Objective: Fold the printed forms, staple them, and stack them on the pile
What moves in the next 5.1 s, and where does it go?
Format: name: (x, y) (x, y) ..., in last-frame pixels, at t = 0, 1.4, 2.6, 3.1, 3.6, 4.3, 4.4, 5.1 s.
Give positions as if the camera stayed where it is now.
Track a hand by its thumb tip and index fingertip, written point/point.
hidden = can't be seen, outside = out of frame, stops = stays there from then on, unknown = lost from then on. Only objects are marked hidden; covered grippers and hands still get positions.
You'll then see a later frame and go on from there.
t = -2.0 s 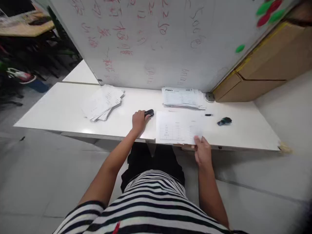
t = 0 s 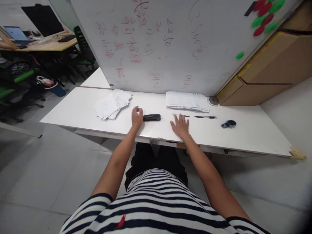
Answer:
white printed form with handwriting: (112, 103) (163, 118) (168, 125) (177, 121) (172, 128) (170, 131) (171, 130) (165, 130)
left hand: (140, 108)/(138, 106) (152, 118)/(148, 123) (149, 122)/(151, 125) (146, 122)/(147, 120) (157, 126)/(159, 131) (154, 127)/(149, 135) (154, 127)/(151, 135) (163, 147)/(170, 142)
right hand: (172, 121)/(176, 116) (189, 125)/(173, 122) (183, 128)/(182, 129) (193, 128)/(191, 130) (187, 130)/(186, 130) (185, 132)/(186, 131) (186, 131)/(187, 131) (177, 130)/(179, 126)

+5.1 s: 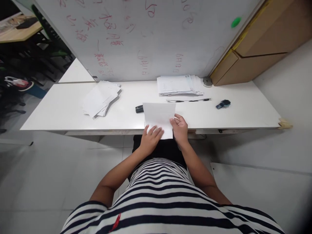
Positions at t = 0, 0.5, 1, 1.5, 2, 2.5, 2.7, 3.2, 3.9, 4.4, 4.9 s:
black stapler: (142, 109) (142, 109) (142, 109) (146, 107) (147, 108) stops
white printed form with handwriting: (159, 120) (163, 119) (162, 115) (174, 121) (173, 125) (171, 124) (171, 124) (168, 124) (167, 125) (168, 125) (173, 123)
left hand: (160, 137)/(166, 132) (147, 118)/(147, 115) (152, 121)/(151, 118) (152, 111)/(148, 104) (150, 111)/(148, 107) (151, 111)/(149, 107) (151, 112)/(149, 107) (150, 110)/(150, 106) (151, 109)/(151, 110) (150, 108)/(150, 110) (149, 107)/(150, 108)
right hand: (172, 118)/(173, 114) (177, 124)/(178, 117) (173, 121)/(172, 119) (188, 127)/(187, 125) (185, 127)/(183, 126) (184, 127)/(183, 125) (184, 127)/(182, 125) (181, 126)/(179, 124) (180, 127)/(178, 125) (181, 127)/(179, 125) (187, 127)/(185, 124)

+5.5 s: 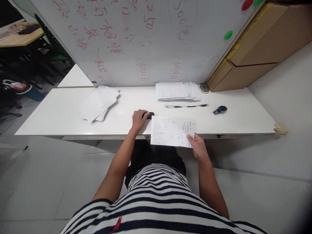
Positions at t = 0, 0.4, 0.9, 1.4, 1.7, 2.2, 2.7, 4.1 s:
white printed form with handwriting: (173, 131) (174, 132) (174, 131) (174, 94) (173, 89) stops
left hand: (148, 113)/(148, 114) (148, 113)/(149, 114) (148, 114)/(148, 114) (149, 116)/(149, 113) (151, 117)/(149, 113) (130, 109)/(129, 106) (108, 108)/(104, 106) (104, 109)/(106, 109)
right hand: (188, 135)/(186, 131) (189, 135)/(187, 131) (189, 134)/(187, 130) (186, 96)/(185, 95) (184, 91)/(193, 84) (166, 113)/(169, 107) stops

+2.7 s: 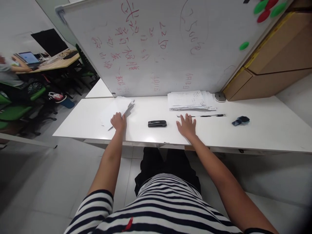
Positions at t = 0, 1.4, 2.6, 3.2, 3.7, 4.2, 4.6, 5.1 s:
white printed form: (117, 109) (115, 114) hidden (140, 128) (161, 146) (164, 142) (173, 142) (171, 141)
right hand: (178, 122)/(182, 116) (178, 123)/(182, 117) (178, 122)/(181, 117) (167, 142)/(161, 137) (172, 150)/(170, 147) (180, 148)/(177, 145) (176, 144)/(176, 141) (181, 148)/(179, 147)

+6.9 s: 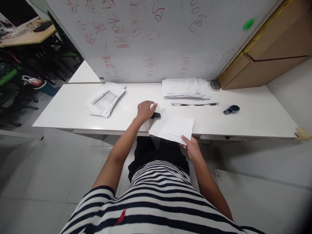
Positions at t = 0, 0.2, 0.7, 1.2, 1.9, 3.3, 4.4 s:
white printed form: (172, 128) (172, 127) (172, 128) (173, 130) (186, 130) (176, 125) (173, 126)
left hand: (156, 104)/(155, 104) (163, 106)/(159, 103) (162, 105)/(157, 102) (155, 100)/(155, 100) (156, 102)/(156, 101) (158, 110)/(158, 112) (158, 110)/(158, 113)
right hand: (182, 135)/(181, 137) (181, 136)/(181, 137) (181, 136)/(181, 137) (185, 138)/(184, 137) (195, 140)/(195, 137) (186, 136)/(185, 139) (184, 136)/(183, 138)

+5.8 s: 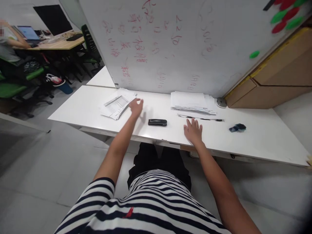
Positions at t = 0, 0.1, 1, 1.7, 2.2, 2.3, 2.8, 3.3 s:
white form with gray table: (117, 105) (117, 103) (120, 99) (166, 130) (177, 146) (172, 142) (173, 144) (174, 145)
left hand: (141, 101)/(139, 101) (133, 102)/(126, 99) (121, 107)/(123, 108) (159, 139)/(156, 139) (163, 140)/(164, 141) (156, 135)/(157, 139) (158, 139)/(160, 140) (159, 138)/(159, 138)

